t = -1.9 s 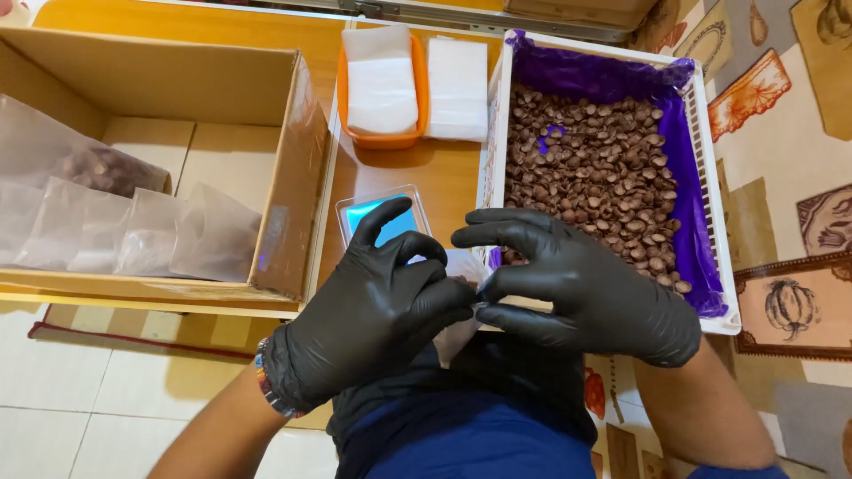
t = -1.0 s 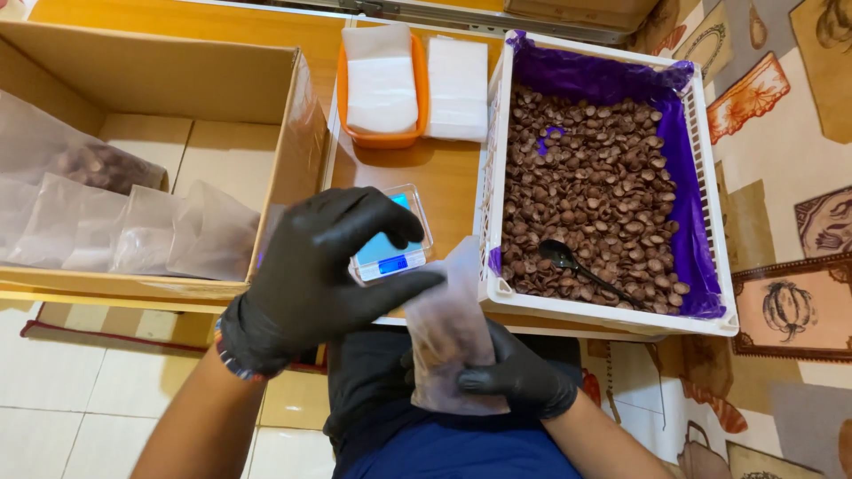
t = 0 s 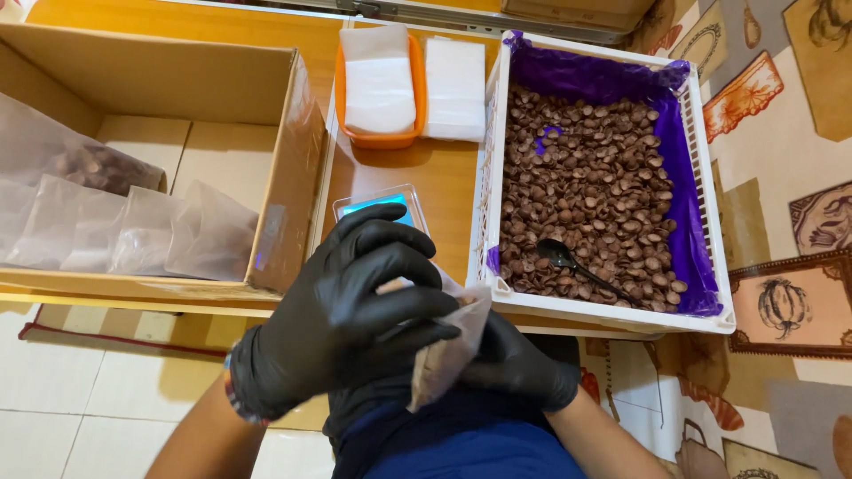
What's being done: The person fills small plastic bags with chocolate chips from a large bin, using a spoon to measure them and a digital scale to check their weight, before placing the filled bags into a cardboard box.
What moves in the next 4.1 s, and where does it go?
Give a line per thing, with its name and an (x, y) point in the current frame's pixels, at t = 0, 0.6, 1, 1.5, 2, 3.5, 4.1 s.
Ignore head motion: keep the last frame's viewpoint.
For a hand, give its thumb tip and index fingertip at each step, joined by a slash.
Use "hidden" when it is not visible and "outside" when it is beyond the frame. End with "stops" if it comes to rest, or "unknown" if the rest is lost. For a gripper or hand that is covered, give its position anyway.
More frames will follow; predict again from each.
translucent plastic bag of chocolate chips: (449, 343) (448, 332) (444, 339) (457, 327) (453, 326) (449, 374) (443, 332)
left hand: (460, 318)/(446, 301) (471, 283)/(435, 277) (439, 306)/(417, 283) (471, 337)/(459, 274) (454, 288)/(431, 284) (495, 319)/(484, 314) (464, 354)/(440, 305)
right hand: (453, 371)/(431, 300) (427, 374)/(430, 304) (435, 385)/(428, 316) (453, 388)/(435, 313) (445, 376)/(436, 315) (440, 364)/(440, 290) (459, 385)/(425, 300)

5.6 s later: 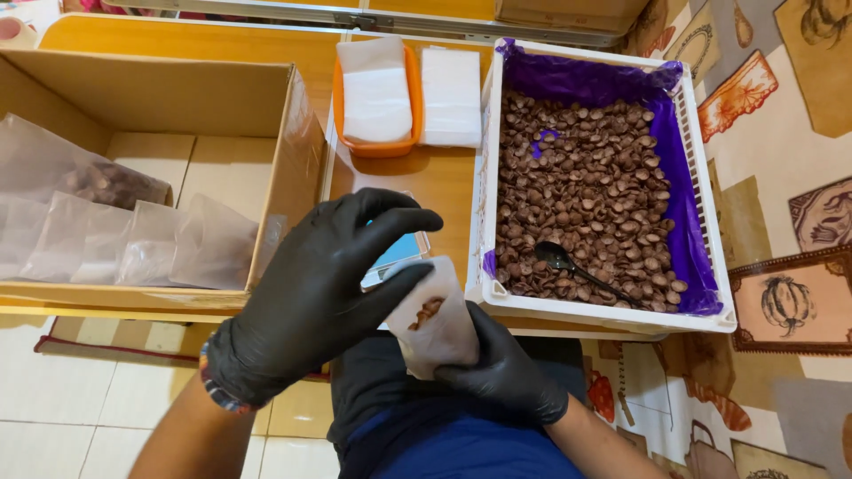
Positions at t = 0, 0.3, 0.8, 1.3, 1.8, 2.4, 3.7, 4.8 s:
translucent plastic bag of chocolate chips: (431, 322) (422, 333) (416, 347) (421, 351) (457, 296) (482, 351) (471, 347) (470, 328)
left hand: (427, 268)/(437, 224) (411, 263)/(402, 263) (422, 293)/(419, 289) (428, 281)/(433, 274) (465, 374)/(451, 304) (459, 394)/(467, 335) (456, 401)/(462, 347) (459, 346)/(451, 305)
right hand: (434, 370)/(438, 307) (431, 381)/(430, 314) (431, 398)/(422, 324) (441, 404)/(429, 337) (447, 359)/(470, 283) (554, 335)/(539, 329) (541, 311)/(512, 303) (505, 318)/(495, 301)

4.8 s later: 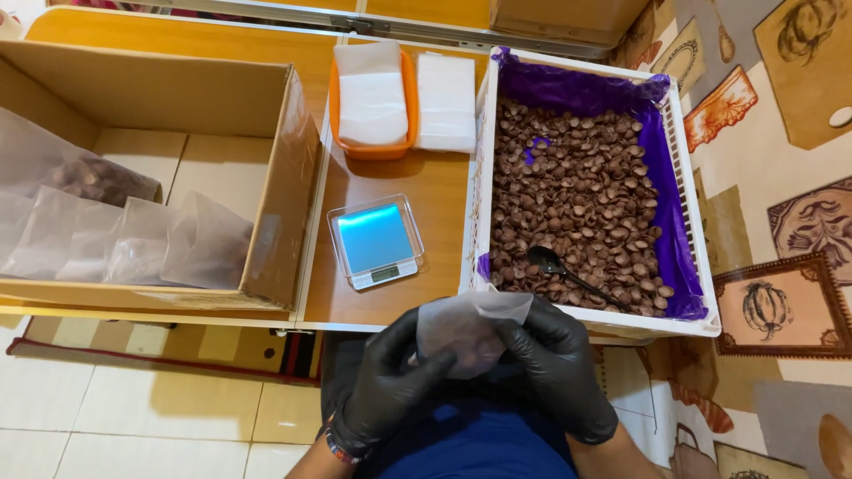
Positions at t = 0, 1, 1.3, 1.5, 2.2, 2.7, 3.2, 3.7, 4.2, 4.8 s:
translucent plastic bag of chocolate chips: (466, 333) (457, 334) (447, 341) (448, 332) (440, 328) (404, 350) (432, 319) (430, 332) (433, 324) (432, 336)
left hand: (455, 350)/(448, 310) (419, 325)/(422, 315) (405, 326)/(408, 318) (405, 329)/(404, 317) (398, 324)/(396, 311) (396, 338)/(402, 314) (436, 352)/(436, 307) (442, 370)/(435, 304) (446, 360)/(443, 313) (442, 369)/(437, 339)
right hand: (500, 323)/(490, 306) (504, 319)/(495, 313) (499, 319)/(495, 310) (496, 314)/(494, 302) (493, 302)/(488, 291) (418, 332)/(416, 323) (426, 296)/(418, 257) (413, 291)/(426, 286) (415, 290)/(434, 249) (411, 300)/(452, 296)

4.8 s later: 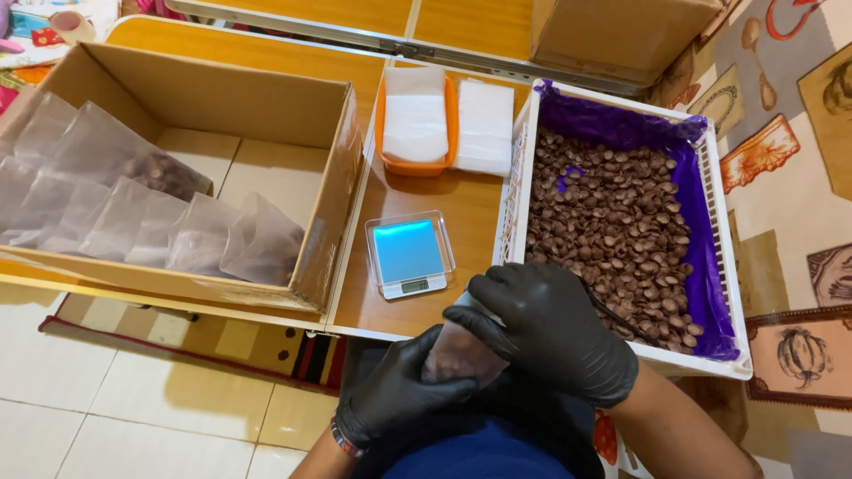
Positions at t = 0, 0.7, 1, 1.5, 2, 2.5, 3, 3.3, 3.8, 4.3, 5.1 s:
translucent plastic bag of chocolate chips: (465, 349) (484, 355) (468, 344) (457, 332) (479, 343) (485, 365) (495, 369) (499, 361) (474, 330) (483, 344) (491, 348)
left hand: (471, 382)/(466, 352) (483, 395)/(474, 350) (470, 385)/(464, 350) (461, 380)/(449, 346) (482, 386)/(472, 346) (496, 401)/(488, 349) (499, 407)/(499, 366) (499, 412)/(499, 358) (478, 378)/(472, 329) (480, 391)/(472, 338) (487, 393)/(483, 343)
right hand: (449, 311)/(489, 311) (488, 265)/(519, 283) (505, 321)/(505, 288) (512, 322)/(504, 270) (573, 290)/(557, 275) (475, 312)/(523, 336) (484, 301)/(532, 332) (491, 294)/(534, 321) (519, 304)/(513, 303) (548, 299)/(531, 284) (516, 327)/(508, 300)

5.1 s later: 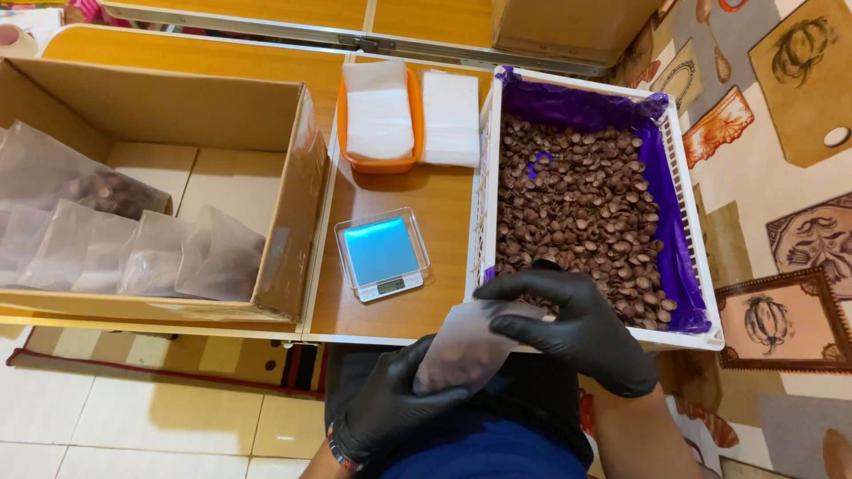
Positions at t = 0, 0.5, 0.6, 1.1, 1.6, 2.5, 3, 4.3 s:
translucent plastic bag of chocolate chips: (469, 346) (492, 346) (500, 352) (509, 350) (489, 349) (460, 342) (454, 338) (437, 298)
left hand: (468, 392)/(462, 341) (489, 391)/(485, 355) (495, 393)/(493, 352) (504, 391)/(496, 347) (479, 393)/(468, 340) (465, 379)/(443, 344) (452, 378)/(437, 331) (438, 348)/(427, 308)
right hand: (490, 323)/(481, 296) (508, 328)/(498, 290) (515, 317)/(508, 306) (517, 335)/(509, 300) (508, 304)/(494, 293) (449, 307)/(446, 298) (442, 302)/(442, 293) (492, 266)/(485, 253)

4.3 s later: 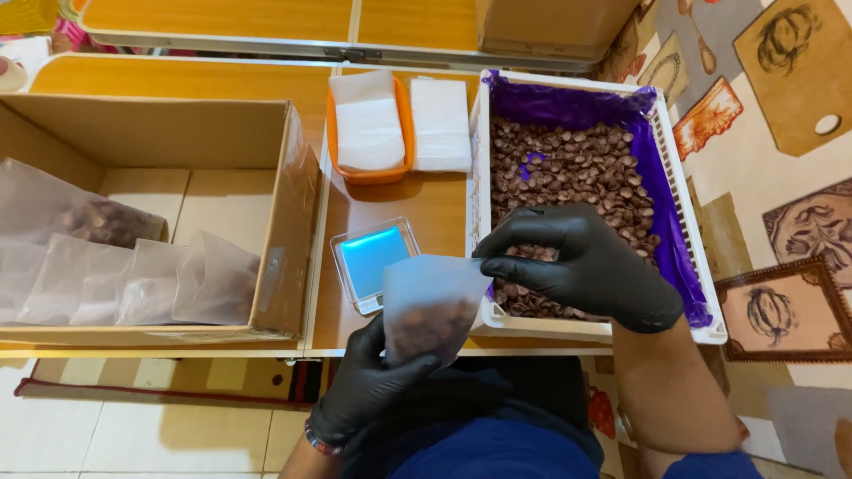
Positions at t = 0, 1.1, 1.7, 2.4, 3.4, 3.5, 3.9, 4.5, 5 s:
translucent plastic bag of chocolate chips: (431, 310) (67, 187) (136, 199) (140, 226) (152, 227) stops
empty translucent plastic bag: (369, 122) (369, 122) (369, 122) (369, 122) (369, 122) (369, 122) (369, 122) (413, 113) (401, 114)
left hand: (437, 359)/(425, 318) (13, 185)/outside (47, 188)/(30, 192) (27, 231)/(23, 240) (105, 163)/(94, 179) (155, 169)/(144, 179) (410, 204)/(414, 199) (431, 168)/(432, 137) (420, 165)/(415, 167)
right hand: (483, 276)/(476, 263) outside (105, 129)/(92, 132) (82, 175)/(67, 176) (147, 120)/(142, 119) (179, 104)/(174, 105) (450, 144)/(453, 133) (604, 284)/(591, 270) (587, 284)/(575, 270)

